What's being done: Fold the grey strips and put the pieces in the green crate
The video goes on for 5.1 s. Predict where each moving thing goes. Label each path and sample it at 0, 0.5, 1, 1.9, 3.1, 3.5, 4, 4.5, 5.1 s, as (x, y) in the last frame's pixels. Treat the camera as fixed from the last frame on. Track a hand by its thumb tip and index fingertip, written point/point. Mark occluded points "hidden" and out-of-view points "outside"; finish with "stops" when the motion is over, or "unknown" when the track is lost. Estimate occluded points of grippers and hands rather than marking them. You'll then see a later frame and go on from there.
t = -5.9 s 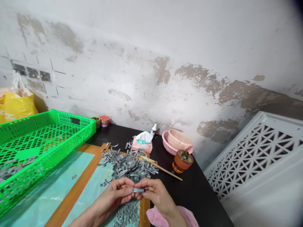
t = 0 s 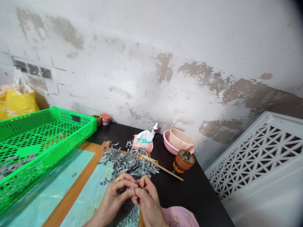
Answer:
right hand: (136, 188)/(143, 190) (138, 191)/(144, 190) (136, 192)/(141, 186) (138, 189)/(144, 188) (135, 189)/(141, 185) (138, 186)/(145, 183) stops

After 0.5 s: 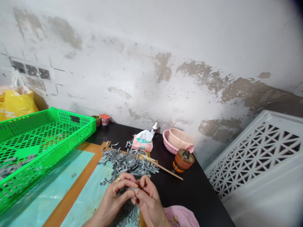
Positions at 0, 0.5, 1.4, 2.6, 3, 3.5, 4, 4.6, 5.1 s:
left hand: (136, 189)/(138, 190) (136, 190)/(137, 191) (136, 188)/(138, 187) (134, 188)/(136, 188) (136, 187)/(140, 187) (136, 187)/(138, 190) (137, 187)/(138, 190) (135, 188)/(134, 186) (134, 190)/(133, 196)
right hand: (138, 190)/(143, 189) (136, 192)/(141, 186) (138, 188)/(144, 188) (135, 188)/(140, 185) (137, 186)/(144, 183) (137, 189)/(142, 184) (136, 189)/(142, 187) (135, 189)/(143, 185) (132, 192)/(137, 188)

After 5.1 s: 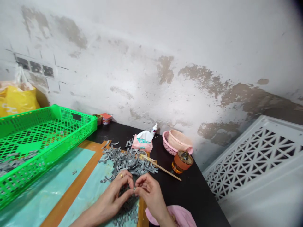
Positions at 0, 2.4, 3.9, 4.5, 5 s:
grey strip: hidden (133, 186) (133, 192) (135, 191) (133, 195)
left hand: (135, 188)/(133, 194) (127, 190)/(122, 193) (137, 188)/(134, 194) (133, 188)/(132, 190) (136, 193)/(133, 194)
right hand: (132, 189)/(136, 186) (135, 187)/(136, 186) (132, 193)/(139, 186) (139, 190)/(135, 190) (135, 198)/(136, 196)

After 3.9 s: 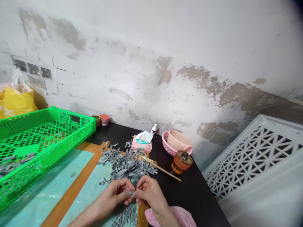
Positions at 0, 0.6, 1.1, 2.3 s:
left hand: (136, 190)/(133, 195) (132, 189)/(131, 192) (135, 195)/(132, 196) (136, 196)/(133, 198)
right hand: (132, 195)/(138, 187) (139, 192)/(134, 192) (134, 200)/(135, 198) (131, 202)/(135, 199)

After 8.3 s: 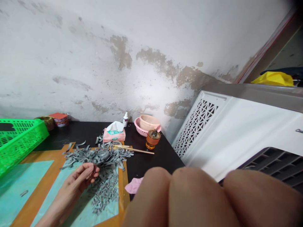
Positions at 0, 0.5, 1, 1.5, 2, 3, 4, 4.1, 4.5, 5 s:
grey strip: hidden (96, 167) (94, 177) (99, 177) (103, 177) (102, 177) (99, 180) (99, 180) (101, 180) (99, 175)

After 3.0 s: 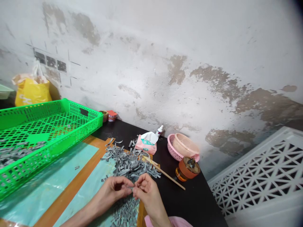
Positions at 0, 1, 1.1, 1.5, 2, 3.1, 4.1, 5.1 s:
left hand: (135, 190)/(135, 192) (134, 192)/(135, 194) (134, 192)/(135, 195) (133, 193)/(131, 191) (131, 179)/(129, 188) (48, 141)/(45, 139) (125, 189)/(122, 192) (132, 181)/(132, 180)
right hand: (131, 190)/(139, 185) (133, 190)/(138, 189) (133, 191)/(139, 189) (131, 191)/(138, 188) (128, 188)/(127, 182) (129, 187)/(125, 187) (132, 187)/(134, 188) (134, 188)/(133, 190)

